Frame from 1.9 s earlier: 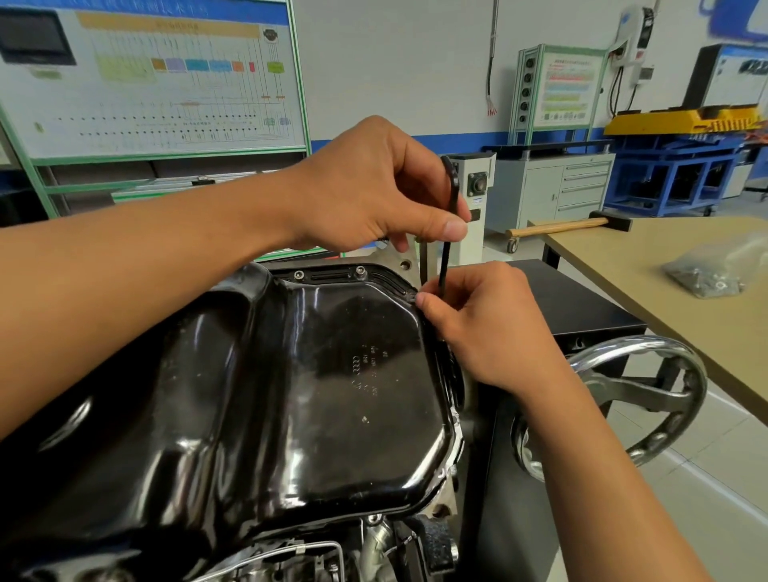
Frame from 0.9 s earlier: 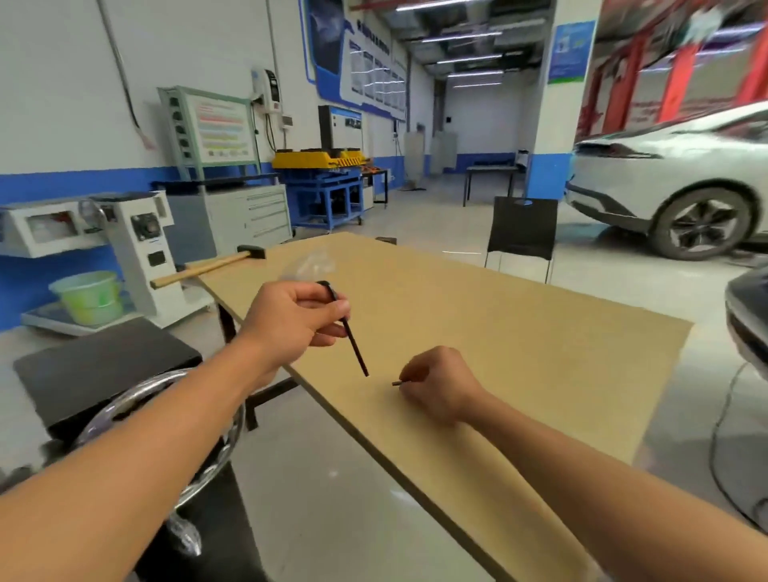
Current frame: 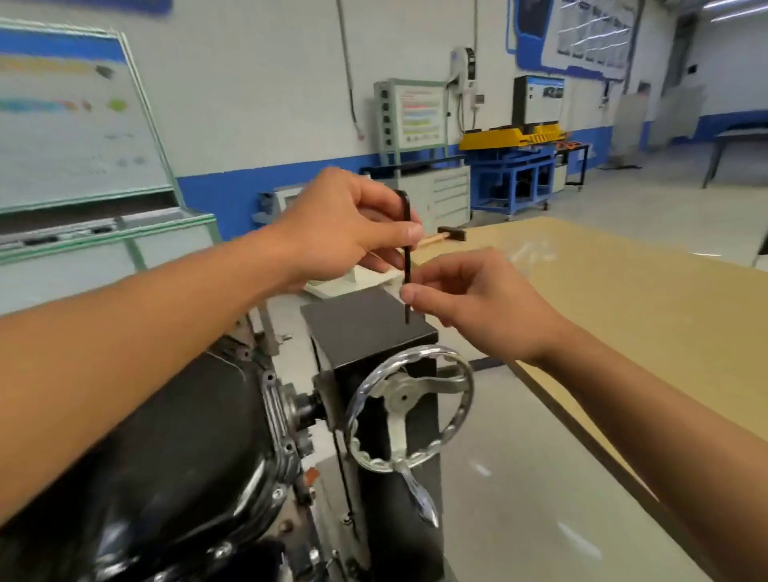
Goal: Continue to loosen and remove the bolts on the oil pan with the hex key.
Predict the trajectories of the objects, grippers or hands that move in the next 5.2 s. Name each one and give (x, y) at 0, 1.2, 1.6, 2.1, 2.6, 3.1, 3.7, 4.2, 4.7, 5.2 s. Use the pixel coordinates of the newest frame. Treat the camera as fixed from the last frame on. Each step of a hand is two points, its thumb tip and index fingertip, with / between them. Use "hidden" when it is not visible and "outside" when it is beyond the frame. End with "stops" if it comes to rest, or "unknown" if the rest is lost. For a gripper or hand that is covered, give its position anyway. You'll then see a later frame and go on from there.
black L-shaped hex key: (407, 254) (189, 289) (179, 296) (183, 297) (185, 295) (180, 286) (181, 287) (185, 294) (185, 289) (188, 285)
left hand: (419, 233)/(422, 228) (174, 302)/(197, 289) (174, 304)/(184, 294) (181, 299)/(185, 286) (195, 310)/(175, 296) (187, 301)/(185, 292) (186, 299)/(192, 288) (208, 309)/(170, 301) (188, 295)/(178, 287) (184, 295)/(195, 278)
right hand: (401, 289)/(407, 305) (192, 316)/(198, 332) (188, 316)/(195, 339) (188, 316)/(188, 335) (176, 316)/(172, 322) (171, 313)/(167, 316) (182, 312)/(167, 325) (177, 314)/(187, 322) (181, 312)/(179, 326) (185, 312)/(174, 321)

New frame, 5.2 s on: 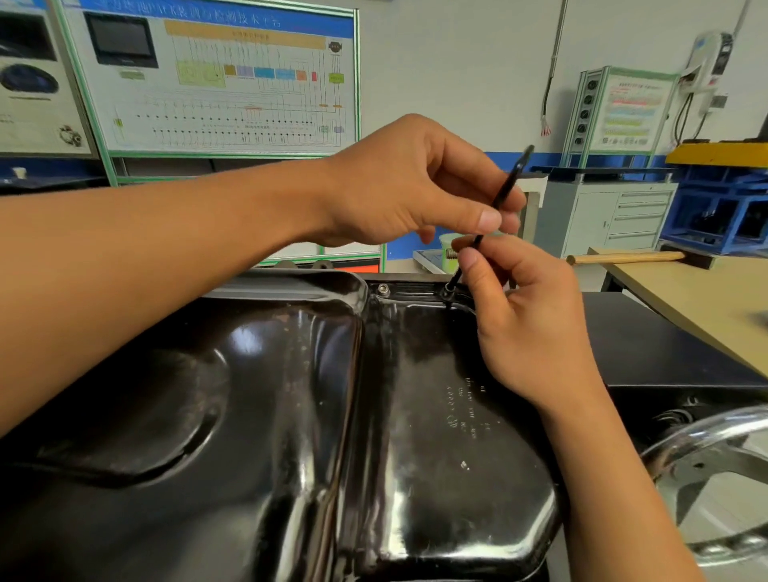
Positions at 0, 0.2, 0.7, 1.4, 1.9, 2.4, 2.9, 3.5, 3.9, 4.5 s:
left hand: (491, 226)/(515, 206) (491, 231)/(500, 213) (489, 225)/(511, 212) (498, 222)/(517, 204) (501, 236)/(480, 216) (489, 219)/(513, 197) (501, 235)/(491, 216) (492, 225)/(508, 210) (505, 241)/(482, 225) (491, 230)/(502, 211)
right hand: (465, 252)/(447, 260) (458, 250)/(456, 265) (472, 249)/(458, 269) (468, 249)/(458, 262) (457, 251)/(469, 257) (468, 253)/(454, 255) (458, 251)/(468, 254) (468, 254)/(454, 264) (459, 254)/(467, 260) (462, 253)/(459, 260)

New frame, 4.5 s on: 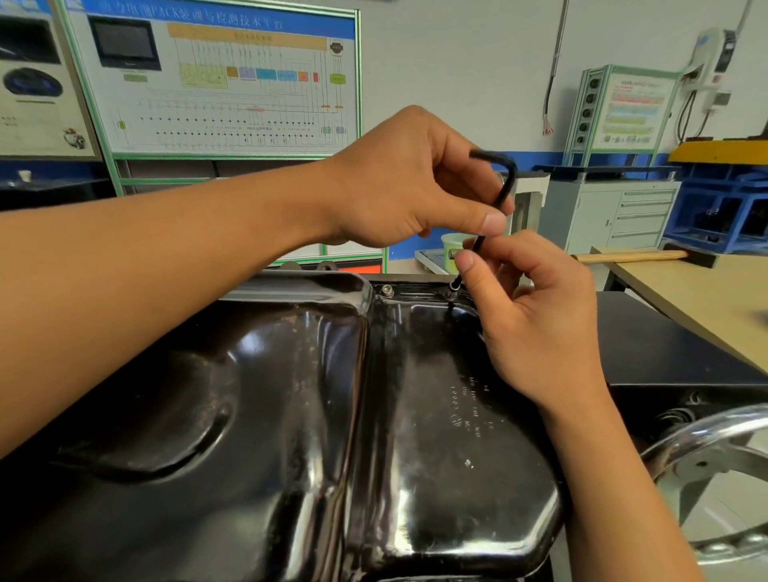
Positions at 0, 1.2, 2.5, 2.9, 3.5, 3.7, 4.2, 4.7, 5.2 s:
left hand: (492, 231)/(503, 213) (508, 234)/(504, 215) (503, 240)/(498, 221) (501, 233)/(512, 214) (513, 239)/(492, 222) (504, 233)/(516, 215) (506, 238)/(491, 224) (502, 226)/(518, 215) (520, 235)/(480, 226)
right hand: (463, 254)/(461, 261) (465, 256)/(467, 267) (460, 253)/(466, 263) (466, 256)/(465, 274) (461, 253)/(468, 261) (466, 255)/(464, 269) (458, 253)/(462, 263) (463, 256)/(457, 276) (450, 266)/(447, 277)

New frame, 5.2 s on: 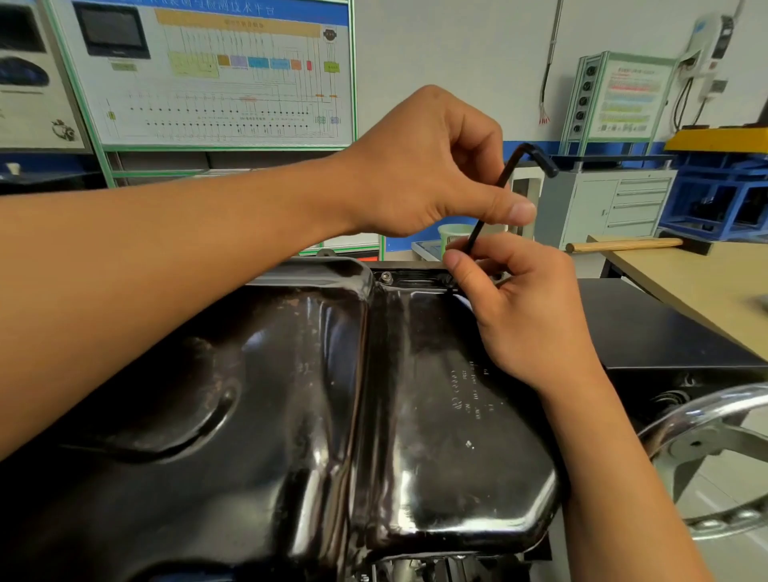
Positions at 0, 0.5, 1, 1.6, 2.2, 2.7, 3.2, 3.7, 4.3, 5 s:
black L-shaped hex key: (492, 202) (491, 214) (594, 38) outside outside outside (355, 165) (413, 202) (400, 205) (404, 206)
small silver bolt: (454, 271) hidden hidden hidden outside hidden hidden hidden hidden hidden
left hand: (521, 218)/(480, 210) (502, 236)/(517, 231) (640, 10)/(629, 51) unknown
right hand: (451, 251)/(447, 262) (449, 263)/(447, 276) (610, 310)/(616, 273) unknown

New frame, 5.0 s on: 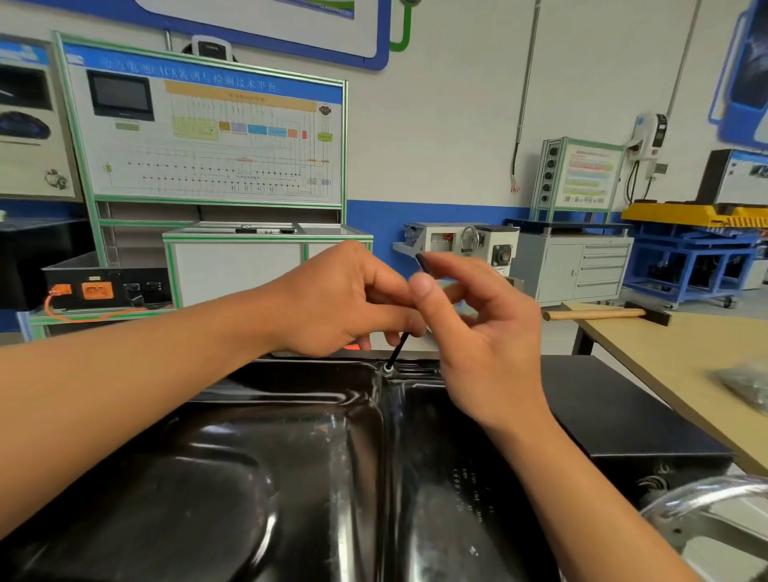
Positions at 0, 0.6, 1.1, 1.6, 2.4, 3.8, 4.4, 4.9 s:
black L-shaped hex key: (412, 317) (409, 320) (403, 309) (396, 319) (402, 316) (408, 311) (407, 316) (408, 321)
left hand: (428, 323)/(436, 328) (419, 329)/(420, 332) (423, 330)/(396, 322) (415, 322)/(429, 316) (420, 310)/(437, 295) (426, 312)/(428, 303) (424, 313)/(440, 304) (437, 327)/(428, 313)
right hand: (417, 276)/(420, 258) (421, 274)/(391, 276) (375, 351)/(397, 364) (382, 346)/(376, 362) (391, 335)/(393, 356) (406, 320)/(399, 313) (398, 331)/(396, 345) (390, 339)/(401, 349)

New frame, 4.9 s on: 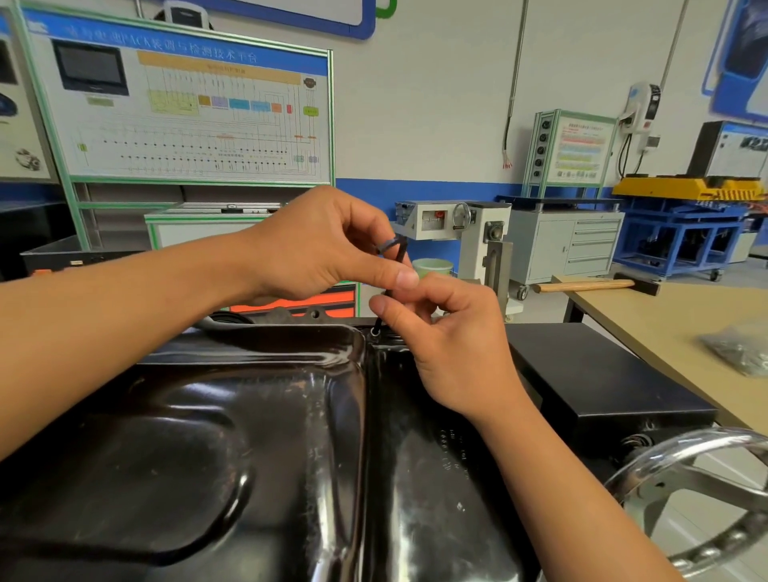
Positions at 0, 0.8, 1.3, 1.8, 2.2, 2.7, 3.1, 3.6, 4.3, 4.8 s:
black L-shaped hex key: (391, 282) (390, 280) (391, 277) (394, 268) (393, 278) (394, 269) stops
left hand: (420, 284)/(412, 273) (423, 286)/(411, 271) (418, 277)/(408, 268) (403, 271)/(419, 263) (422, 279)/(406, 266) (408, 263)/(422, 258) (420, 278)/(395, 267) (413, 270)/(413, 267) (395, 264)/(416, 254) (416, 277)/(399, 265)
right hand: (374, 302)/(384, 311) (376, 298)/(385, 306) (381, 294)/(381, 292) (384, 296)/(382, 302) (372, 303)/(385, 303) (381, 296)/(381, 314) (377, 300)/(385, 307) (375, 300)/(380, 304) (383, 293)/(386, 306) (374, 303)/(384, 309)

